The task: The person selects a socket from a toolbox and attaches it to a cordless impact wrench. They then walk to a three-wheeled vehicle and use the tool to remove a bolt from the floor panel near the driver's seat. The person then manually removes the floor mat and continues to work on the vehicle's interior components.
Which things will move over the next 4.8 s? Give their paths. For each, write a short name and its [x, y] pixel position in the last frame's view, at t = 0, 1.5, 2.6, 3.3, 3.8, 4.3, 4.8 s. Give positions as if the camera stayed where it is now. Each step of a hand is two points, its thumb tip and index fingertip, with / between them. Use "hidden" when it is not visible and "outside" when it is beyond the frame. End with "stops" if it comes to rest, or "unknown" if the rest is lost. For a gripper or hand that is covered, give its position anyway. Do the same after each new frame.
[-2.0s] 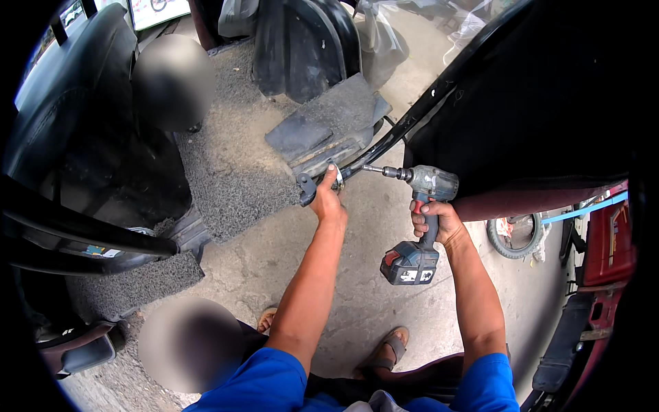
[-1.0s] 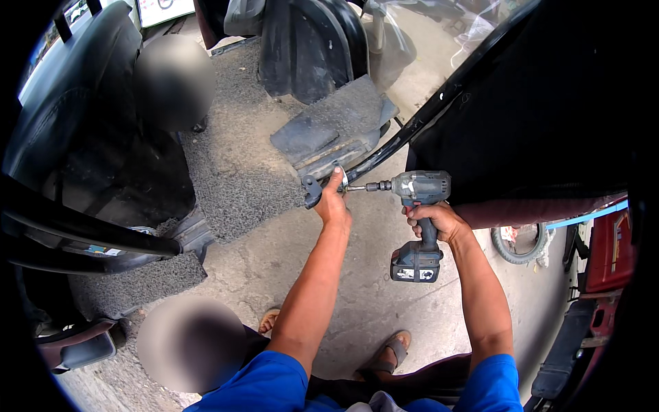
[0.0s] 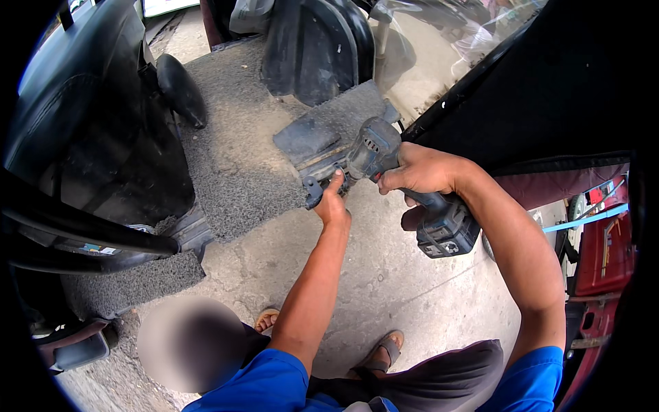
cordless impact wrench: [410, 185] [413, 202] [405, 227] [379, 248] [371, 255] [365, 255] [363, 253]
left hand: [341, 173]/[324, 170] [340, 173]/[324, 171] [334, 171]/[316, 171] [329, 172]/[314, 174] [325, 169]/[322, 172] [321, 169]/[316, 169] [323, 169]/[309, 168]
right hand: [381, 190]/[386, 185] [387, 201]/[391, 198] [387, 222]/[390, 214] [369, 249]/[370, 239] [360, 250]/[363, 245] [355, 251]/[357, 245] [354, 249]/[355, 243]

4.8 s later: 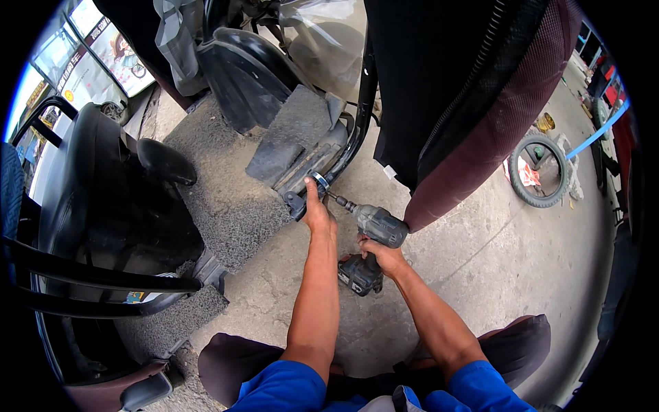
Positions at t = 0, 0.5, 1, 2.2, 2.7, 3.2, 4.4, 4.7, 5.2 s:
cordless impact wrench: [372, 245] [372, 244] [370, 244] [368, 246] [367, 247] [364, 245] [361, 246] [357, 248] [352, 258]
left hand: [308, 179]/[302, 182] [309, 178]/[303, 182] [291, 191]/[297, 186] [303, 185]/[305, 187] [288, 192]/[293, 192] [293, 194]/[294, 196] [266, 192]/[275, 191] [265, 187]/[279, 190] [277, 176]/[287, 171]
right hand: [361, 244]/[361, 238] [361, 244]/[361, 238] [361, 243]/[359, 236] [359, 243]/[358, 237] [357, 244]/[356, 236] [356, 243]/[354, 235] [353, 245]/[353, 239] [350, 245]/[350, 241] [343, 247]/[343, 241]

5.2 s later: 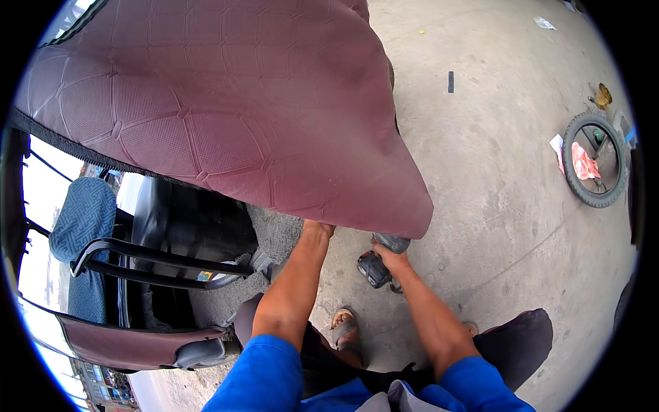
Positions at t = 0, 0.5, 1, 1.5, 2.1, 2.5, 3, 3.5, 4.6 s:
cordless impact wrench: [382, 257] [383, 258] [376, 260] [373, 258] [372, 256] [373, 257] [387, 268] [397, 268] [353, 277]
left hand: [315, 186]/[327, 180] [311, 192]/[327, 182] [315, 196]/[325, 211] [343, 225]/[314, 191] [331, 211]/[328, 200] [331, 217]/[322, 198] [319, 227]/[316, 196] [310, 213]/[307, 190] [312, 208]/[308, 191]
right hand: [375, 246]/[376, 241] [377, 248]/[379, 245] [374, 245]/[376, 240] [376, 244]/[379, 239] [374, 244]/[378, 240] [374, 246]/[377, 241] [393, 250]/[394, 246] [405, 258]/[412, 261] [349, 188]/[345, 199]

